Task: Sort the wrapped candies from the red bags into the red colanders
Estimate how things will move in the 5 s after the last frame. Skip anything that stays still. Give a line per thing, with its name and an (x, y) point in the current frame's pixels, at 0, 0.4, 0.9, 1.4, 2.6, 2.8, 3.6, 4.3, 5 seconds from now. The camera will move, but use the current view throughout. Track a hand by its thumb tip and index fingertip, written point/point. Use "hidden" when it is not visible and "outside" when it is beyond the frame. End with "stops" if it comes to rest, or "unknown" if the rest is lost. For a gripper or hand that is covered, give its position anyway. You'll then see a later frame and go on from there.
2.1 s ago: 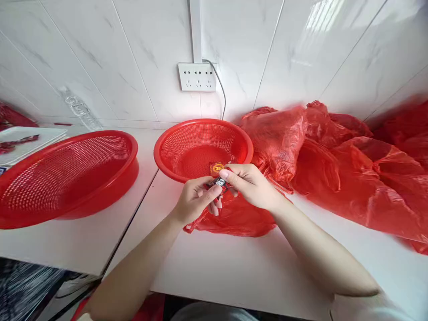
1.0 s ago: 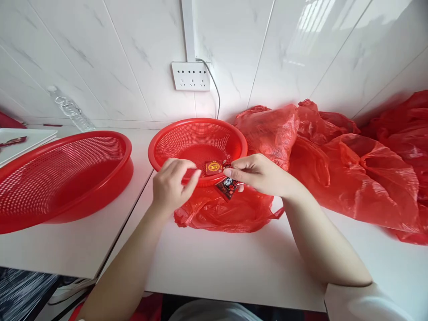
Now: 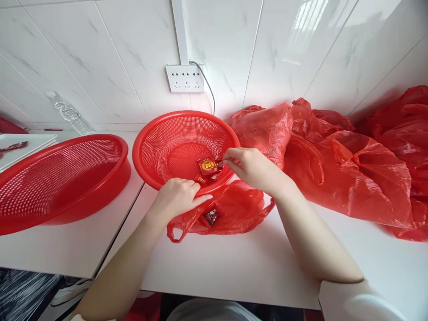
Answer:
red plastic colander: (187, 153) (196, 150) (198, 150) (193, 151) (206, 149) (207, 148) (199, 151) (199, 151) (186, 151)
small red wrapped candy: hidden hidden hidden (217, 166) (241, 211) stops
red and white wrapped candy: hidden hidden hidden hidden (225, 169) (225, 170) (218, 153) (222, 175) (231, 214)
left hand: (208, 195)/(191, 196) (220, 208)/(200, 206) (219, 208)/(200, 206) (209, 191)/(200, 188) (172, 173)/(170, 162) (173, 173)/(171, 160) (182, 154)/(165, 119) (229, 162)/(224, 174) (213, 181)/(207, 186)
right hand: (229, 162)/(228, 169) (220, 175)/(220, 177) (220, 185)/(213, 179) (224, 173)/(216, 167) (225, 170)/(228, 162) (226, 167)/(226, 161) (232, 160)/(219, 150) (226, 185)/(218, 166) (228, 165)/(224, 173)

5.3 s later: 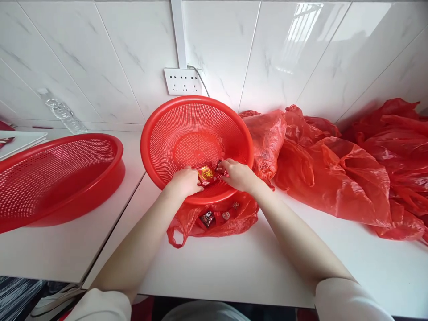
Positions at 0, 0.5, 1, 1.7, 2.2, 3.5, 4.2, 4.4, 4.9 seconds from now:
red plastic colander: (197, 150) (204, 146) (205, 144) (204, 143) (208, 145) (196, 154) (193, 154) stops
red packet with gold emblem: (206, 175) (206, 175) (206, 175) (206, 175) (201, 190) (216, 172) (218, 168) (218, 168) (218, 171)
dark red wrapped candy: (220, 168) (220, 172) (223, 185) (228, 215) stops
left hand: (205, 190)/(199, 182) (198, 164)/(195, 151) (159, 141)/(153, 134) (160, 142)/(153, 133) (163, 143)/(158, 128) (159, 157)/(150, 143) (219, 171)/(207, 177) (218, 171)/(202, 179) (218, 173)/(205, 182)

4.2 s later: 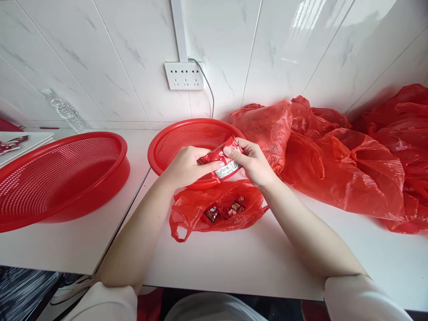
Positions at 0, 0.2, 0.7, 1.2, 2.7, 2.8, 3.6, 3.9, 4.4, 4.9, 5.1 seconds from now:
red packet with gold emblem: (222, 160) (223, 161) (223, 163) (225, 161) (223, 152) (218, 152) (215, 163) (215, 164) (242, 211) (231, 209) (228, 209)
left hand: (223, 165)/(211, 172) (222, 165)/(205, 173) (222, 167)/(209, 176) (224, 161)/(211, 171) (213, 146)/(219, 155) (217, 150)/(220, 158) (216, 156)/(216, 162) (216, 158)/(214, 166) (162, 147)/(142, 142) (159, 156)/(157, 161) (158, 149)/(156, 154)
right hand: (226, 149)/(225, 153) (226, 151)/(226, 155) (225, 156)/(230, 158) (229, 151)/(229, 155) (221, 167)/(215, 164) (217, 174)/(213, 167) (223, 162)/(226, 174) (222, 166)/(227, 177) (251, 208)/(241, 207) (235, 191)/(228, 196) (235, 201)/(230, 209)

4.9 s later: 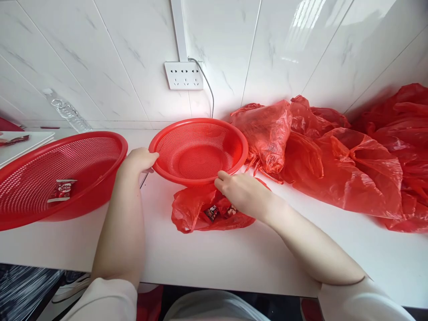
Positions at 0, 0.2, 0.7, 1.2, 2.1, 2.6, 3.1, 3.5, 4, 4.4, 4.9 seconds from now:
red plastic colander: (199, 152) (199, 148) (209, 138) (200, 146) (191, 155) (190, 155) (186, 104) (196, 55) outside (27, 238) (56, 199)
red plastic colander: (59, 178) (59, 178) (59, 178) (59, 178) (59, 178) (44, 182) (77, 165) (148, 142) (164, 141) (176, 140) (178, 139)
red packet with gold emblem: (231, 208) (228, 207) (222, 206) stops
small red and gold candy: hidden hidden (209, 176) (210, 182) (237, 199) stops
left hand: (159, 156)/(157, 160) (158, 149)/(156, 153) (166, 133)/(157, 141) (156, 136)/(155, 143) (142, 144)/(135, 146) (136, 158)/(129, 161) (146, 160)/(140, 158) (157, 161)/(152, 161) unknown
right hand: (235, 190)/(228, 195) (235, 199)/(230, 208) (216, 179)/(211, 179) (216, 183)/(209, 179) (237, 190)/(231, 186) (225, 175)/(226, 168) (241, 139)/(245, 134) (255, 129)/(261, 123) (127, 152)/(145, 144) (95, 212)/(107, 192) (109, 205)/(111, 188)

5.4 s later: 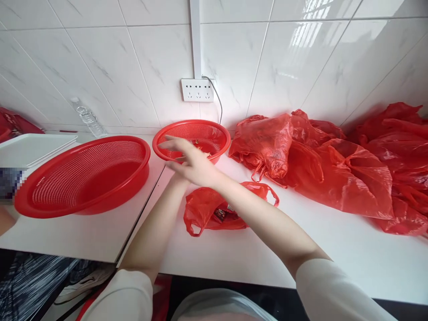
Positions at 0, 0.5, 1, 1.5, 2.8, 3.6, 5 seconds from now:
red plastic bag: (224, 210) (229, 204) (234, 183) (245, 174) (226, 165) (239, 173) (238, 166)
left hand: (212, 157)/(212, 161) (207, 229)/(201, 201) (188, 146)/(193, 148) (253, 142)/(245, 110) (242, 143)/(246, 141) (235, 137)/(241, 136) (220, 149)/(211, 157)
right hand: (171, 164)/(161, 149) (266, 202)/(271, 189) (304, 148)/(292, 150) (295, 112)/(289, 98) (255, 162)/(249, 160) (254, 132)/(247, 133) (235, 169)/(241, 150)

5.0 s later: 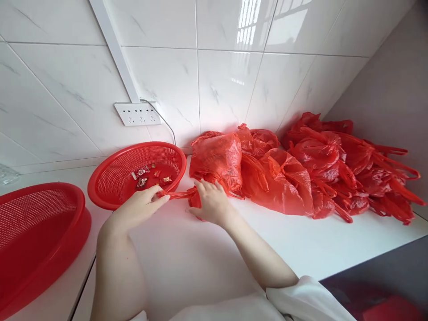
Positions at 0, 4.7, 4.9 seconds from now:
red plastic bag: hidden (201, 207) (207, 225)
left hand: (170, 197)/(162, 205) (194, 211)/(194, 207) (197, 218)/(199, 212)
right hand: (193, 209)/(196, 184) (246, 195)/(238, 215) (211, 229)/(221, 238)

